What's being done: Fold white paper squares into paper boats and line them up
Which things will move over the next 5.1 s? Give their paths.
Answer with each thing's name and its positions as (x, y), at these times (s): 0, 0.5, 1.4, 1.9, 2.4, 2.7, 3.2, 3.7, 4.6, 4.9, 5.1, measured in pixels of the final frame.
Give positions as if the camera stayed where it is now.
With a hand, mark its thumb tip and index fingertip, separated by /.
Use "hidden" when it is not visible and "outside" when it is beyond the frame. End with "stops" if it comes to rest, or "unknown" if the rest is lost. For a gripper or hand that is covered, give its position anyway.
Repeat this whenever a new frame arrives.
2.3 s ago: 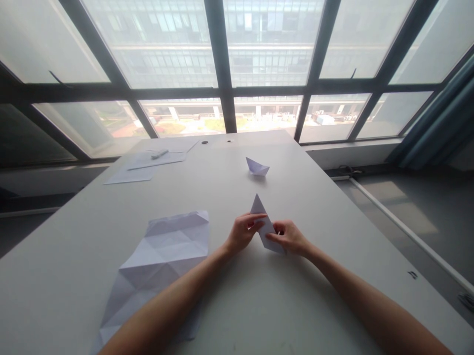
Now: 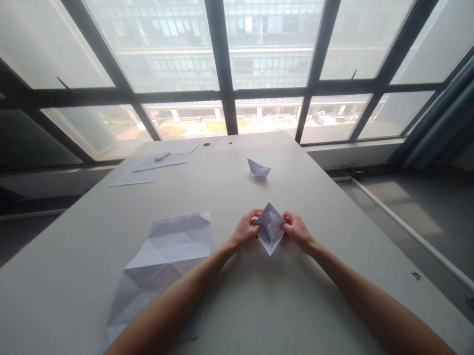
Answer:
white paper boat: (270, 228) (272, 228) (260, 229) (248, 219) (272, 162) (270, 160) (268, 158) (271, 160) (274, 156) stops
left hand: (264, 227)/(268, 215) (265, 227)/(269, 216) (248, 211)/(250, 207) (246, 212)/(250, 207) (246, 212)/(249, 208) stops
right hand: (280, 226)/(282, 224) (280, 226)/(277, 221) (271, 223)/(275, 229) (273, 215)/(275, 219) (287, 169)/(288, 172) (282, 169)/(282, 170) (279, 167)/(280, 167) (278, 168)/(280, 170) (284, 159)/(287, 163) (283, 162)/(287, 165) (282, 165)/(285, 167)

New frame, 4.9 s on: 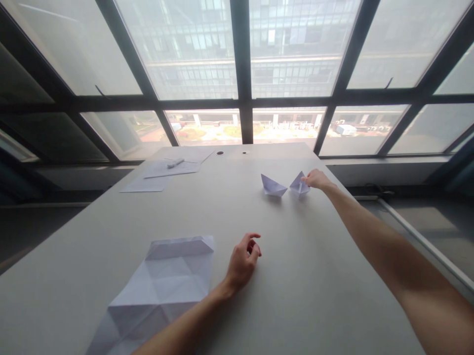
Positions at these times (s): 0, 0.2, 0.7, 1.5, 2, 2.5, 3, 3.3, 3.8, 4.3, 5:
white paper boat: (299, 185) (298, 185) (292, 188) (287, 186) (287, 186) (287, 186) (287, 186) (287, 186) (296, 188) (298, 186) (293, 184)
right hand: (302, 179)/(307, 183) (300, 183)/(305, 186) (298, 182)/(301, 182) (274, 189)/(273, 187) (287, 182)/(290, 182) (279, 192)/(280, 197) (266, 192)/(265, 189) (273, 192)/(269, 189) (302, 199)/(307, 186) (299, 196)/(299, 193) (296, 196)/(297, 191)

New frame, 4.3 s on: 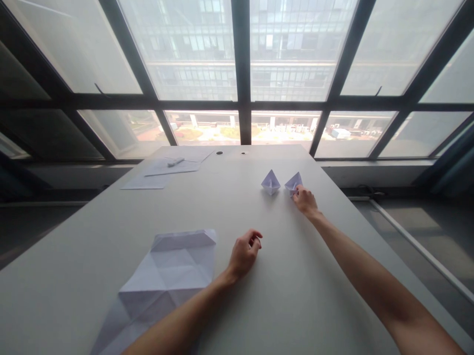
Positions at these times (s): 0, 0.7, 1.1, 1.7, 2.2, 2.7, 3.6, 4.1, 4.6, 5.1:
creased white paper sheet: (166, 290) (166, 290) (166, 290) (165, 310) (171, 326) (190, 325) (283, 306) (292, 298) (294, 301) (296, 295)
left hand: (257, 242)/(262, 240) (257, 242)/(262, 241) (255, 234)/(259, 233) (183, 273)/(191, 258) (185, 282)/(188, 258) (167, 270)/(172, 246) (265, 255)/(268, 242) (276, 271)/(278, 246) (276, 272)/(278, 246) (276, 285)/(276, 252)
right hand: (295, 194)/(295, 192) (292, 194)/(293, 190) (298, 197)/(299, 189) (244, 263)/(238, 259) (195, 316)/(198, 274) (219, 310)/(212, 278) (286, 278)/(280, 253) (288, 261)/(287, 238) (290, 269)/(285, 242) (288, 271)/(285, 243)

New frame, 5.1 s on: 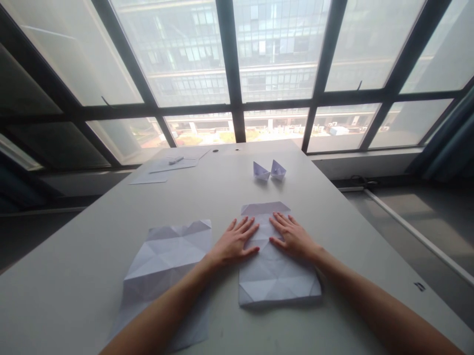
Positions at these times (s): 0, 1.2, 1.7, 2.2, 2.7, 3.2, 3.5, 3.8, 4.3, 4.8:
creased white paper sheet: (273, 252) (270, 249) (271, 249) (269, 246) (269, 245) (266, 241) (266, 238) (265, 233) (266, 227) (267, 225)
left hand: (259, 249)/(261, 225) (260, 247)/(260, 221) (260, 246)/(260, 220) (259, 246)/(258, 220) (259, 245)/(259, 220) (255, 236)/(258, 223) (254, 234)/(258, 224) (252, 229)/(256, 225) (242, 219)/(248, 217) (247, 221)/(249, 216)
right hand: (270, 239)/(269, 218) (266, 245)/(262, 223) (274, 232)/(273, 215) (269, 239)/(265, 221) (269, 245)/(265, 221) (275, 235)/(269, 227) (276, 235)/(269, 227) (280, 224)/(279, 224) (287, 213)/(290, 199) (286, 214)/(292, 198)

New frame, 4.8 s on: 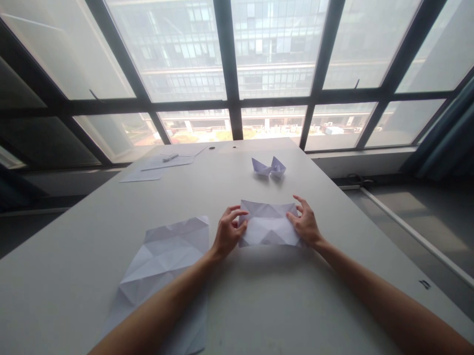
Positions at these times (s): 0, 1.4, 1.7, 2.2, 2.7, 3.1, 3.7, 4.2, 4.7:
creased white paper sheet: (269, 224) (265, 231) (268, 232) (272, 237) (270, 238) (276, 236) (271, 239) stops
left hand: (247, 220)/(249, 215) (262, 243)/(266, 221) (259, 237)/(265, 222) (258, 237)/(260, 239) (263, 246)/(268, 222) (263, 247)/(267, 223) (265, 247)/(265, 219) (266, 249)/(265, 218) (265, 245)/(263, 216)
right hand: (287, 212)/(293, 196) (267, 240)/(264, 219) (274, 229)/(273, 213) (281, 222)/(277, 223) (266, 244)/(263, 220) (283, 219)/(284, 205) (272, 246)/(264, 220) stops

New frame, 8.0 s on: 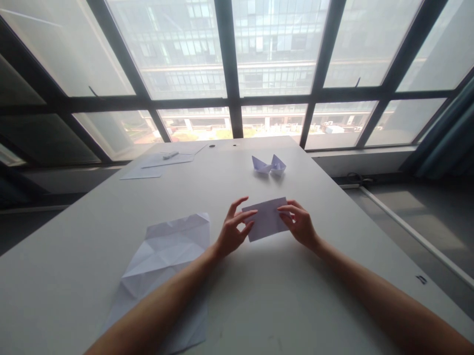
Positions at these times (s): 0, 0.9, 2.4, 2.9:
creased white paper sheet: (267, 219) (265, 232) stops
left hand: (252, 220)/(257, 212) (260, 234)/(267, 220) (261, 234)/(261, 215) (264, 240)/(261, 214)
right hand: (282, 215)/(277, 211) (267, 236)/(268, 214) (274, 240)/(269, 234) (269, 250)/(266, 237)

